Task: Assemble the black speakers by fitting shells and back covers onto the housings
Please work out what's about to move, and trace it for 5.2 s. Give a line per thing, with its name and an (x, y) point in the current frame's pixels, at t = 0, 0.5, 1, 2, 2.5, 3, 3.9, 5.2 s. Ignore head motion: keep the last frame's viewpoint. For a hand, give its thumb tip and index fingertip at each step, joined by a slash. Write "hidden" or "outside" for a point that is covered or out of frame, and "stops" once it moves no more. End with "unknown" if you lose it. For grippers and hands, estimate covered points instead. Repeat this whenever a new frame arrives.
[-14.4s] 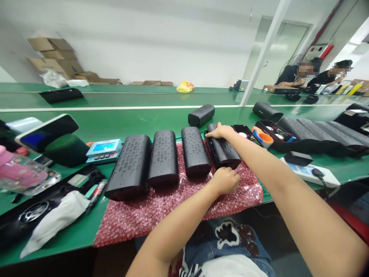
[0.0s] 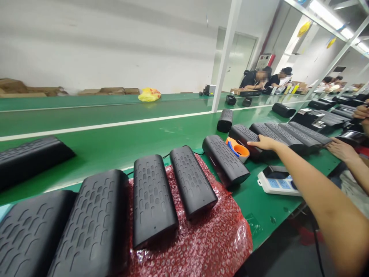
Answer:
black speaker: (29, 235) (29, 235) outside outside outside hidden hidden outside
black speaker: (95, 227) (95, 227) (95, 227) (100, 230) (103, 231) (104, 261) outside outside

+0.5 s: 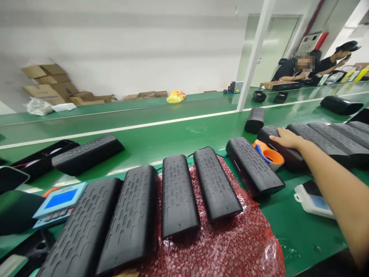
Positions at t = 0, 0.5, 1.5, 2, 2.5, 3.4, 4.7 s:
black speaker: (82, 227) (62, 255) (62, 259) (61, 263) outside outside outside
black speaker: (131, 218) (131, 218) (136, 217) (138, 216) (139, 241) (125, 259) (122, 259)

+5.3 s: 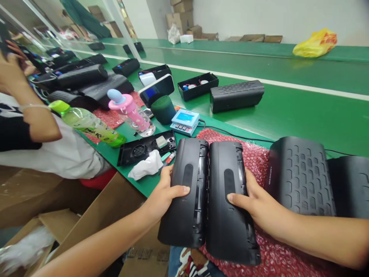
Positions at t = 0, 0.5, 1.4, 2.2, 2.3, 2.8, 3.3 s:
right hand: (226, 192)/(232, 168) (227, 191)/(231, 167) (227, 192)/(232, 168) (228, 194)/(231, 169) (228, 193)/(231, 170) (227, 193)/(231, 169) (223, 183)/(234, 166)

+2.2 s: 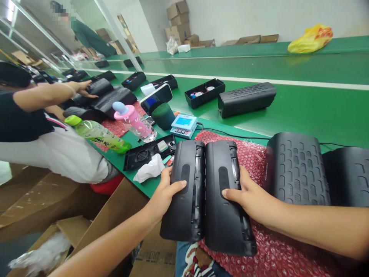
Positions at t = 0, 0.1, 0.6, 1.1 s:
right hand: (222, 189)/(227, 167) (222, 189)/(226, 167) (220, 189)/(226, 167) (216, 179)/(230, 165)

